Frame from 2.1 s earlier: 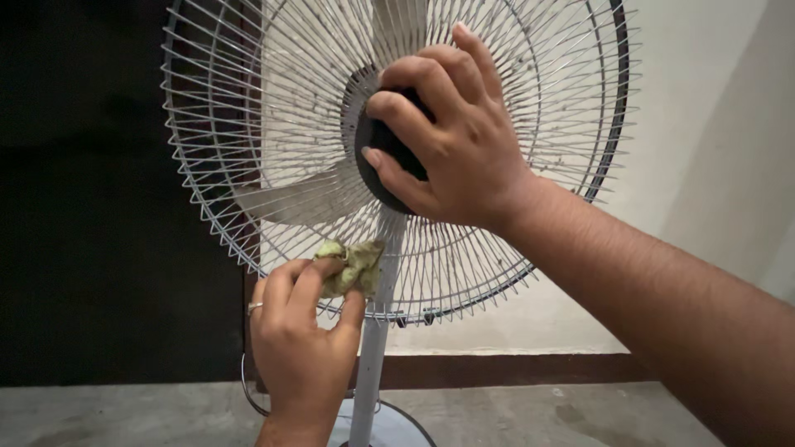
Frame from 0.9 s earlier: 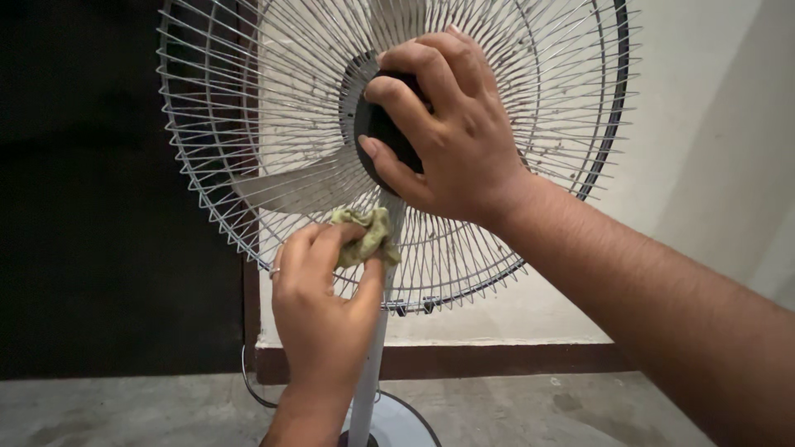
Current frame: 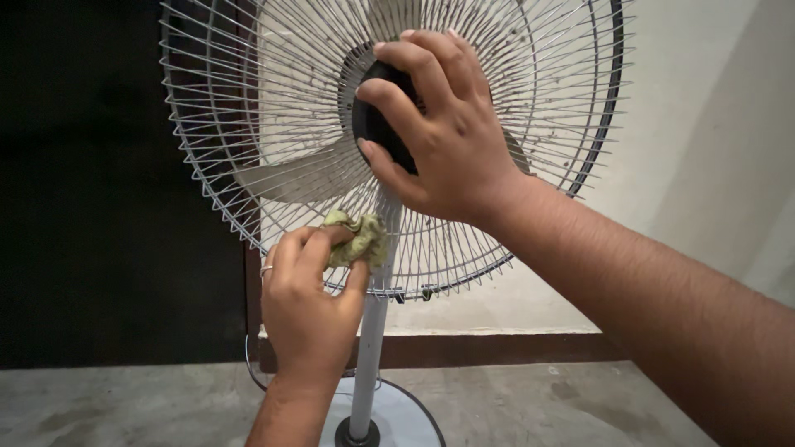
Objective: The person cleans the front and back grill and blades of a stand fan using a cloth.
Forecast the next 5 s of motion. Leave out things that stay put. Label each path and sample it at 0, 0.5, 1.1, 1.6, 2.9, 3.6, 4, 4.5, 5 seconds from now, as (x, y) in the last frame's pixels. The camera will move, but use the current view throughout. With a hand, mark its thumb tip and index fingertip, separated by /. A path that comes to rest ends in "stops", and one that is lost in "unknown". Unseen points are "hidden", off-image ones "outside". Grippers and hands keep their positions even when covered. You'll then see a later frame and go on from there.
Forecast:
light green cloth: (355, 240) (355, 240) (349, 247) hidden (321, 273) (322, 260) (331, 247) (356, 231) (340, 274)
left hand: (362, 265)/(346, 237) (361, 264)/(345, 236) (356, 263)/(341, 237) (330, 260)/(328, 201) (301, 258)/(308, 229) (298, 259)/(305, 232) (301, 261)/(308, 234) stops
right hand: (375, 144)/(377, 96) (374, 146)/(371, 95) (365, 160)/(354, 102) (339, 240)/(298, 207) (356, 303)/(330, 285) (358, 296)/(325, 272) (362, 260)/(349, 247) (378, 264)/(365, 248) (372, 298)/(361, 284)

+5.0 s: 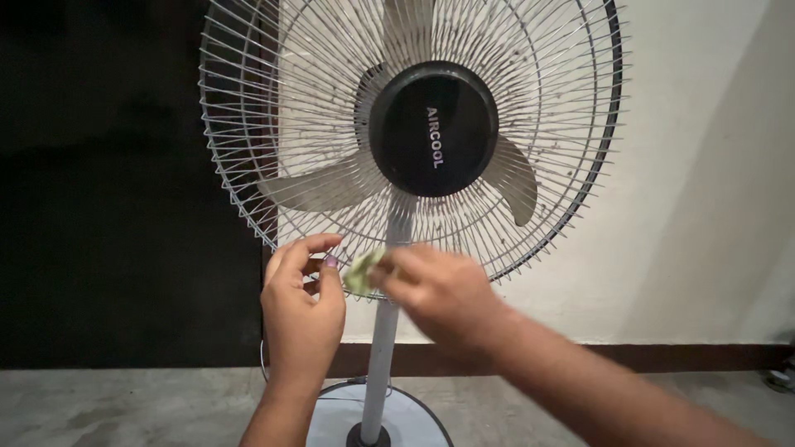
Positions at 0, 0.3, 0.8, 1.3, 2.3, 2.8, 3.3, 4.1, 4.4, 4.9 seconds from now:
light green cloth: (364, 272) (362, 264) (373, 249) (400, 257) (533, 216) (530, 236) (537, 251) (558, 100) (542, 84) (533, 111)
left hand: (331, 262)/(337, 241) (330, 266)/(335, 239) (329, 272)/(333, 251) (379, 266)/(374, 262) (510, 248)/(529, 196) (534, 257)/(531, 221) (528, 272)/(535, 246) (510, 137)/(541, 85) (509, 136)/(546, 98) (519, 136)/(549, 103)
right hand: (393, 295)/(382, 282) (378, 272)/(369, 264) (408, 261)/(390, 245) (426, 254)/(415, 228) (621, 273)/(526, 231) (624, 271)/(529, 223) (619, 284)/(537, 235) (540, 125)/(563, 75) (540, 135)/(548, 82) (539, 139)/(532, 89)

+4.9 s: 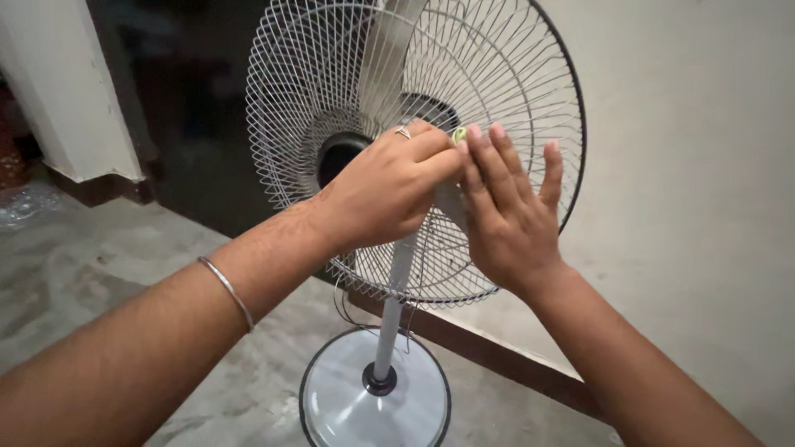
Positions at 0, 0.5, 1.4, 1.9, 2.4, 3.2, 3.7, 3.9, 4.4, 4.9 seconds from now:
light green cloth: (456, 168) hidden hidden (426, 204) (427, 202) (428, 199) (436, 226) (432, 218) (452, 227) (438, 220)
left hand: (426, 190)/(457, 166) (468, 133)/(497, 77) (461, 129)/(502, 74) (447, 140)/(493, 80) (440, 144)/(488, 88) (433, 159)/(475, 109) (436, 162)/(472, 116) (431, 163)/(470, 116) (424, 162)/(456, 110) (430, 237)/(432, 196)
right hand: (475, 192)/(466, 145) (453, 219)/(458, 164) (465, 214)/(449, 172) (427, 212)/(399, 182) (435, 225)/(408, 198) (430, 261)/(401, 233) (467, 282)/(437, 258) (445, 275)/(422, 249) (482, 273)/(458, 253) (443, 231)/(455, 217)

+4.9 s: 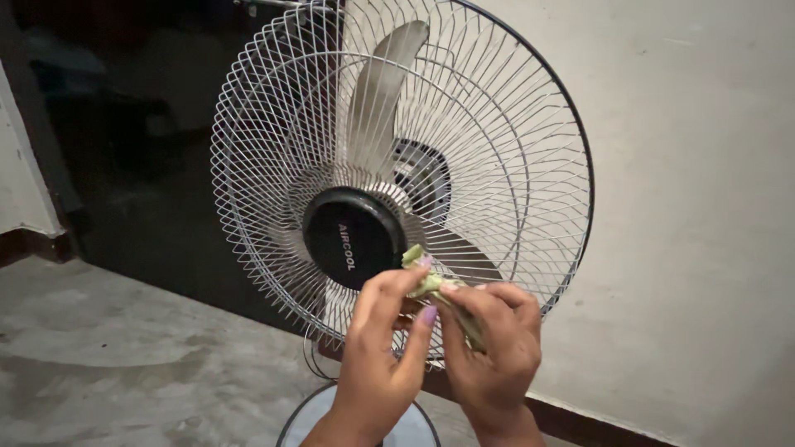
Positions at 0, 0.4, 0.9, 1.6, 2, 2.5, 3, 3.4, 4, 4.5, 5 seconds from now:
light green cloth: (437, 293) (432, 297) (421, 288) (421, 227) (446, 267) (439, 281) (427, 276) (435, 235) (454, 241) (454, 211) (451, 233)
left hand: (430, 316)/(428, 269) (413, 294)/(407, 274) (435, 314)/(402, 253) (434, 252)/(420, 199) (437, 291)/(439, 247) (438, 311)/(437, 266) (428, 304)/(440, 263) (414, 258)/(433, 208) (440, 277)/(456, 258) (428, 244)/(453, 220) (431, 319)/(462, 307)
right hand: (442, 302)/(456, 289) (505, 214)/(503, 182) (443, 118)/(450, 47) (447, 115)/(460, 43) (446, 116)/(456, 47) (441, 119)/(454, 51) (432, 121)/(453, 53) (448, 106)/(447, 39) (462, 73)/(455, 29) (451, 93)/(453, 40) (443, 100)/(451, 38)

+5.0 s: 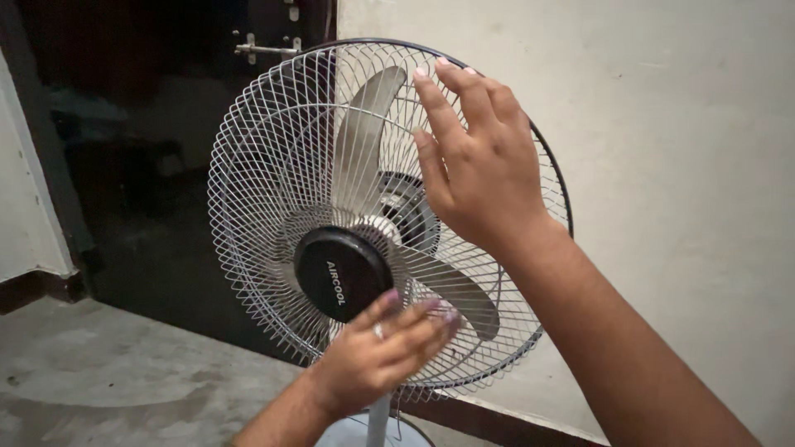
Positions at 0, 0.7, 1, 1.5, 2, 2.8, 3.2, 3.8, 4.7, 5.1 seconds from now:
light green cloth: (438, 261) (433, 296) (404, 325) (410, 367) (431, 371) outside outside outside outside outside
left hand: (424, 348)/(455, 334) (436, 349)/(444, 309) (411, 319)/(420, 287) (416, 333)/(422, 294) (420, 341)/(433, 311) (485, 405)/(496, 387) outside outside outside outside
right hand: (421, 134)/(425, 76) (426, 204)/(433, 132) (427, 298)/(417, 247) (445, 351)/(438, 313) (471, 356)/(463, 326) outside/(526, 417) outside outside outside outside

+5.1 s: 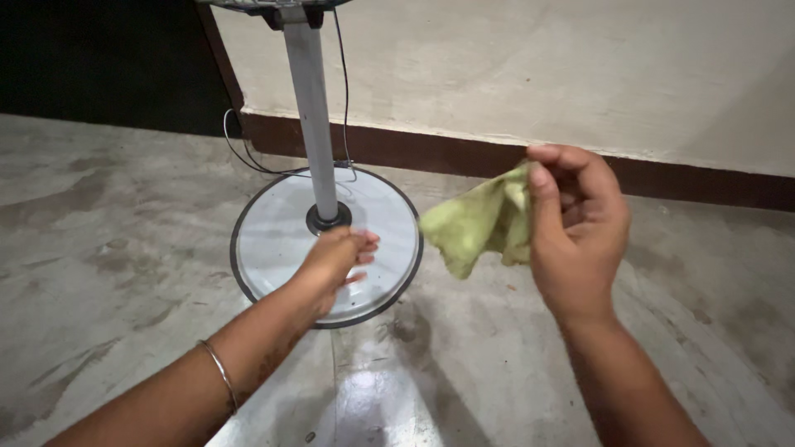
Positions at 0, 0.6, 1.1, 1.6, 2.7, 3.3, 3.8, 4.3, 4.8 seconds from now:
light green cloth: (484, 223) (423, 285) (431, 278) (429, 250) (398, 250) (423, 265) (429, 268) (441, 260) (431, 254)
left hand: (364, 227)/(376, 236) (425, 287)/(419, 270) (415, 227)/(441, 248) (392, 209)/(440, 219) (368, 206)/(407, 214) (381, 213)/(431, 228) (373, 229)/(389, 235) (386, 272)/(354, 242) (399, 272)/(376, 243)
right hand: (532, 176)/(533, 162) (437, 260)/(428, 250) (429, 247)/(430, 232) (508, 226)/(518, 181) (468, 229)/(483, 189) (460, 235)/(428, 238) (458, 238)/(440, 241) (472, 228)/(438, 232) (462, 231)/(428, 230)

